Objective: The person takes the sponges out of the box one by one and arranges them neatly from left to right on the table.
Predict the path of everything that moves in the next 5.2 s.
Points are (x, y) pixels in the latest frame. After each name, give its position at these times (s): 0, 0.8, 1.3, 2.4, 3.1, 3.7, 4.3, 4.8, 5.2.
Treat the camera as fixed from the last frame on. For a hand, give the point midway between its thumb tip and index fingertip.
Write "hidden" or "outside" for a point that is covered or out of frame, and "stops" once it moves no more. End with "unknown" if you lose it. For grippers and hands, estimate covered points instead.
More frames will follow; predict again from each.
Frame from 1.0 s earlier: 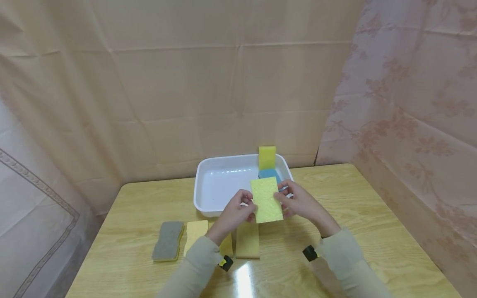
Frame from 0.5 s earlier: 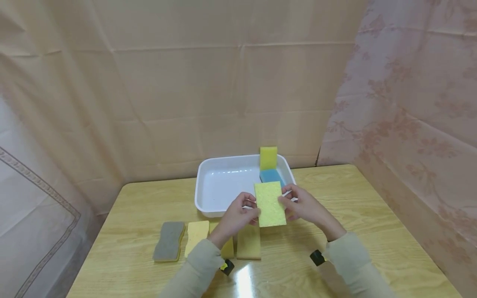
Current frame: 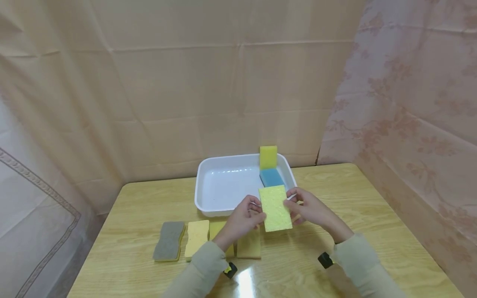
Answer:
pale yellow flat sponge: (276, 209) (279, 224) (279, 228) (276, 232) stops
left hand: (265, 210) (268, 224) (267, 226) (262, 230) stops
right hand: (285, 200) (286, 215) (287, 220) (284, 227) stops

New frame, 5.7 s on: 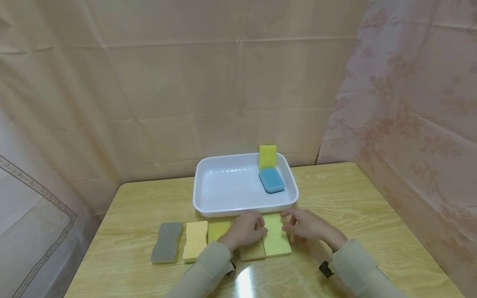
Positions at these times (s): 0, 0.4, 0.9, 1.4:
left hand: (265, 230) (269, 227) (270, 214) (269, 202)
right hand: (282, 223) (284, 214) (282, 199) (279, 184)

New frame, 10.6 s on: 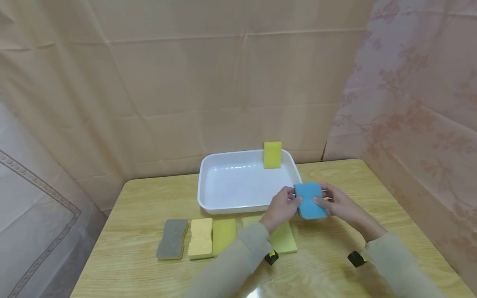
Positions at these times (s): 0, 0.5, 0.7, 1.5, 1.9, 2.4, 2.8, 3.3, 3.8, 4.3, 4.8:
blue sponge: (310, 201) (316, 209) (317, 212) (314, 221) (311, 224) (309, 224) stops
left hand: (300, 195) (306, 203) (307, 207) (307, 215) (301, 219) (299, 223) stops
right hand: (313, 192) (320, 201) (320, 204) (318, 214) (315, 216) (314, 215) stops

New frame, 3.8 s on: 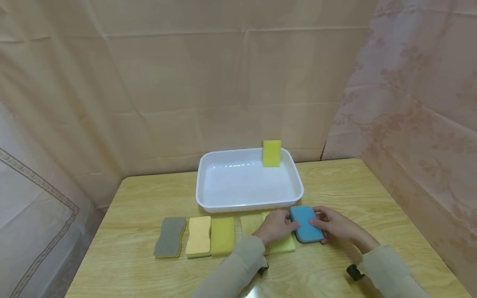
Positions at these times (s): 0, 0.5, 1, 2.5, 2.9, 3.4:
left hand: (296, 224) (295, 222) (295, 222) (295, 221) (295, 215) (293, 204)
right hand: (310, 216) (309, 216) (309, 216) (312, 205) (309, 196) (305, 183)

